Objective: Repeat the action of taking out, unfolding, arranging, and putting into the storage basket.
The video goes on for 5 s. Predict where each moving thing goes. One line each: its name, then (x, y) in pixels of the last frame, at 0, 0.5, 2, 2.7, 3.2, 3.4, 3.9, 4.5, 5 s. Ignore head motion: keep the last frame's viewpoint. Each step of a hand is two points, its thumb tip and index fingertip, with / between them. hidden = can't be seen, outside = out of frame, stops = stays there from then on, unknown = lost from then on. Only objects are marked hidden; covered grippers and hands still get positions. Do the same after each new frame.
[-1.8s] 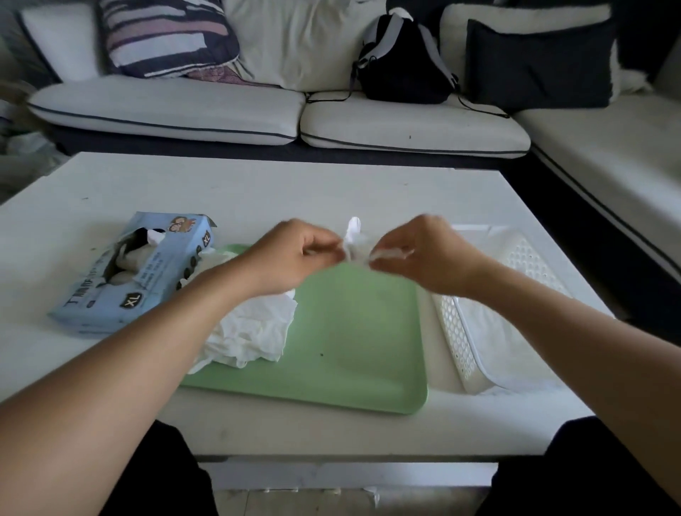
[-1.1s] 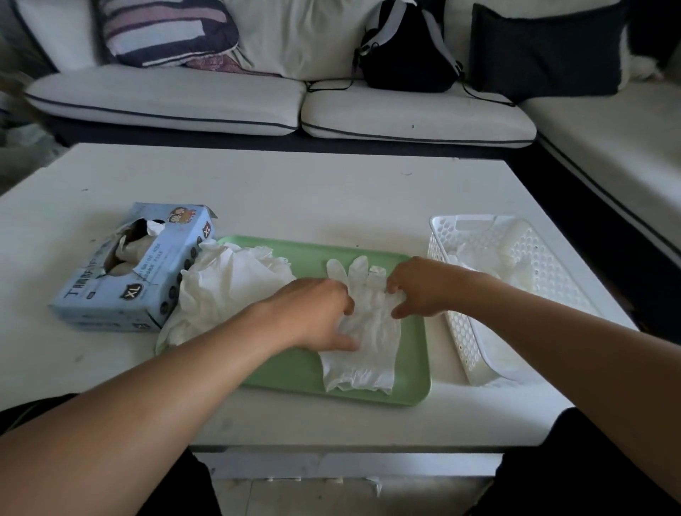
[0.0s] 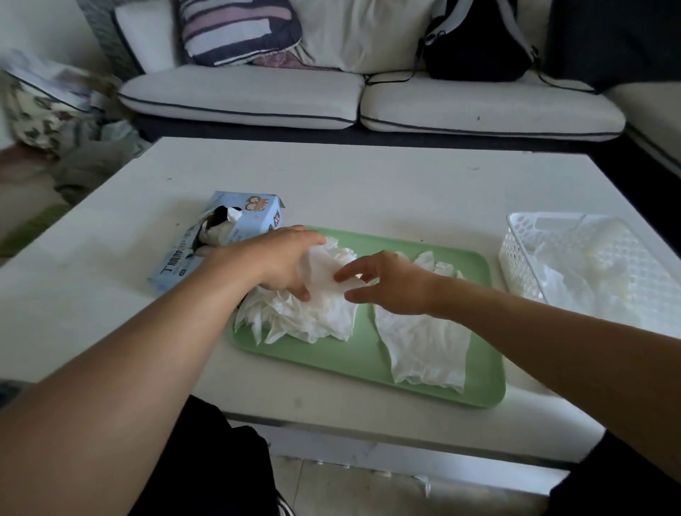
white disposable glove: (323, 271) (351, 256) (420, 232) (434, 305) (451, 214) (431, 280) (425, 310) (418, 323) (421, 320)
left hand: (309, 301)/(324, 236) (313, 298)/(319, 248) (422, 179)/(435, 190) (442, 247)/(449, 266) (442, 217)/(447, 220) (421, 303)/(427, 306) (386, 342)/(406, 354) (374, 301)/(361, 290) (384, 285)/(379, 280)
right hand: (345, 293)/(334, 276) (402, 249)/(395, 240) (457, 185)/(454, 168) (460, 256)/(440, 257) (460, 225)/(460, 216) (444, 310)/(441, 300) (447, 364)/(436, 347) (443, 280)/(458, 273) (475, 273)/(477, 270)

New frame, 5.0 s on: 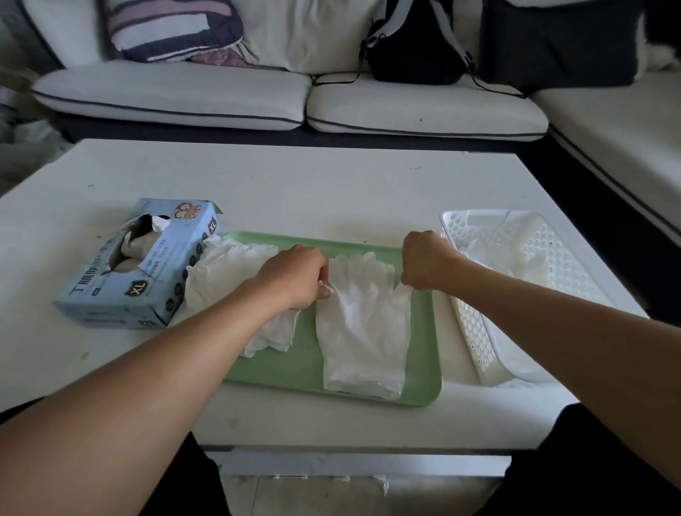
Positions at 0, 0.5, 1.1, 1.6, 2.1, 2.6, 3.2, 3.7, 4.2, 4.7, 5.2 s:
white disposable glove: (364, 322) (367, 322) (367, 325) (368, 317) (363, 313) (368, 305) (379, 268) (386, 243) (505, 198) (563, 257) (533, 290)
left hand: (326, 290)/(320, 285) (345, 318)/(331, 274) (340, 328)/(345, 270) (350, 322)/(344, 261) (359, 341)/(350, 291) (376, 409)/(361, 354) (401, 181)/(366, 216) (380, 150)/(383, 189) (532, 90)/(466, 163) (579, 151)/(540, 190) (555, 303)/(529, 302)
right hand: (415, 272)/(415, 269) (381, 265)/(381, 264) (358, 272)/(354, 254) (374, 255)/(374, 245) (371, 391)/(383, 368) (378, 373)/(376, 364) (422, 195)/(388, 205) (421, 200)/(397, 201) (580, 95)/(537, 140) (629, 151)/(600, 182) (570, 295)/(566, 292)

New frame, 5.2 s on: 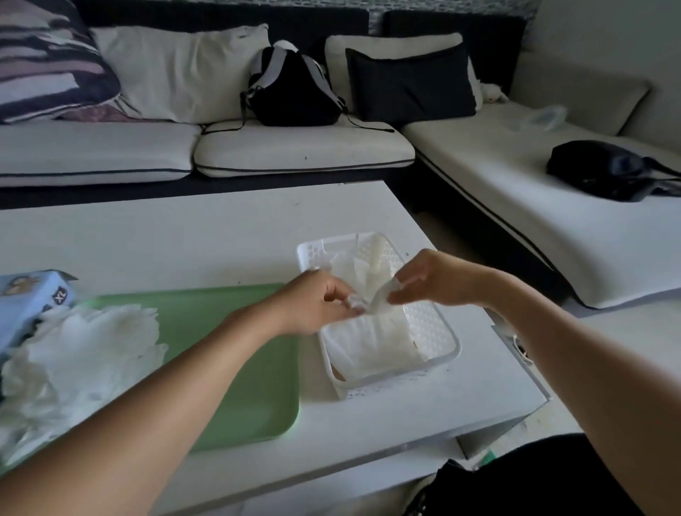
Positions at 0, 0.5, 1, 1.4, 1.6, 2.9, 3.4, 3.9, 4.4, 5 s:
white disposable glove: (369, 303) (378, 307) (363, 293) (356, 296) (351, 292) (223, 324) stops
white disposable glove: hidden hidden hidden hidden hidden hidden (94, 345) (109, 343) (128, 309) (188, 298)
left hand: (372, 313)/(361, 315) (355, 361)/(384, 366) (386, 369)/(374, 322) (377, 371)/(357, 354) (378, 365)/(354, 340) (85, 405)/(100, 337) (102, 384)/(114, 311) (96, 371)/(104, 310) (69, 368)/(97, 352) (183, 269)/(194, 256)
right hand: (387, 303)/(392, 299) (401, 357)/(388, 347) (394, 375)/(365, 313) (396, 373)/(355, 303) (394, 373)/(351, 301) (124, 413)/(88, 372) (74, 371)/(102, 355) (132, 321)/(129, 329) (184, 253)/(174, 258) (155, 233)/(189, 238)

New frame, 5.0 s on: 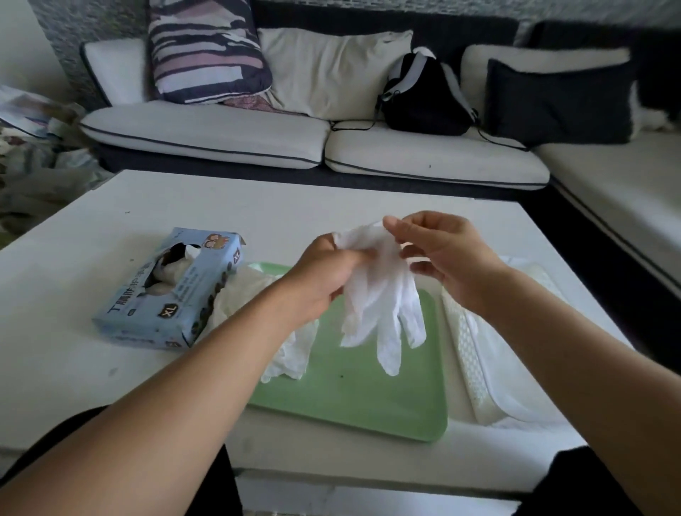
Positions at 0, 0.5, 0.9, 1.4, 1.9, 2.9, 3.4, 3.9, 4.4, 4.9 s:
white disposable glove: (380, 287) (383, 297) (382, 309) (393, 244) (383, 354) (380, 332) (386, 358) (384, 357) (385, 350) (388, 352)
left hand: (378, 260)/(386, 249) (377, 279)/(380, 259) (362, 274)/(363, 285) (376, 243)/(382, 242) (374, 359)/(380, 348) (354, 390)/(361, 342) (361, 388)/(370, 337) (357, 402)/(367, 338) (365, 405)/(360, 338) (368, 410)/(381, 346)
right hand: (383, 225)/(395, 233) (391, 257)/(407, 255) (397, 270)/(397, 271) (401, 249)/(415, 241) (395, 339)/(394, 333) (391, 396)/(403, 391) (399, 316)/(404, 310) (387, 325)/(391, 300) (414, 291)/(400, 280) (423, 319)/(423, 309)

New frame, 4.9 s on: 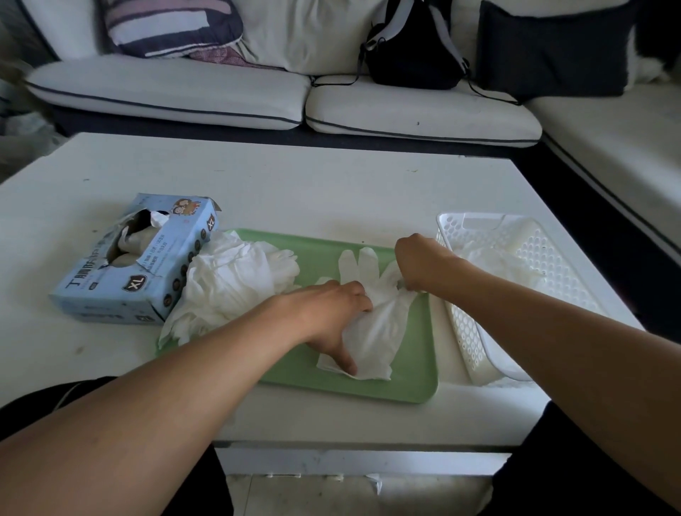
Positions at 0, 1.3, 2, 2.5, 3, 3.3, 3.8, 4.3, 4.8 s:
white disposable glove: (376, 316) (358, 345) stops
white disposable glove: hidden (258, 284) (279, 253) (371, 277) (372, 276) (366, 247) (370, 271) (363, 283) (368, 284)
left hand: (356, 376)/(369, 311) (273, 269)/(272, 260) (215, 274)/(241, 274) (379, 266)/(370, 222) (366, 221)/(389, 203) (335, 210)/(355, 198) (365, 240)/(371, 214) (359, 236)/(367, 228) (349, 305)/(360, 301)
right hand: (412, 282)/(412, 271) (277, 293)/(286, 283) (322, 222)/(316, 225) (379, 201)/(365, 205) (381, 230)/(369, 230) (386, 222)/(376, 223) (385, 225)/(378, 239) (377, 248)/(386, 245) (382, 320)/(385, 309)

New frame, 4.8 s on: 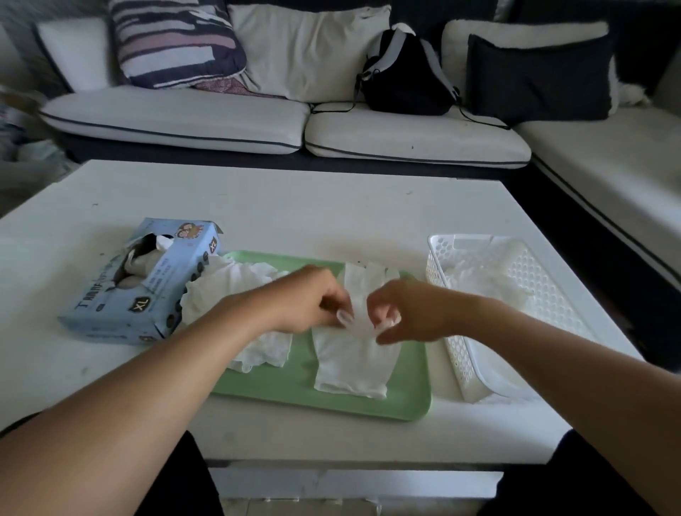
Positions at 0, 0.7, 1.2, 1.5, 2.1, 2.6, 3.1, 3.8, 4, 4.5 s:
white disposable glove: (362, 303) (357, 328) (364, 335) stops
left hand: (344, 324)/(355, 320) (330, 381)/(342, 364) (343, 338)/(349, 309) (334, 349)/(345, 311) (322, 352)/(347, 305) (342, 379)/(371, 332) (344, 379)/(372, 331) (337, 379)/(372, 331) (336, 379)/(372, 333) (342, 371)/(369, 325)
right hand: (376, 339)/(378, 328) (366, 378)/(361, 370) (362, 296)/(361, 288) (364, 285)/(363, 267) (386, 298)/(391, 272) (417, 272)/(399, 266) (397, 295)/(396, 273) (397, 277)/(399, 280) (403, 278)/(391, 277) (366, 271)/(363, 267)

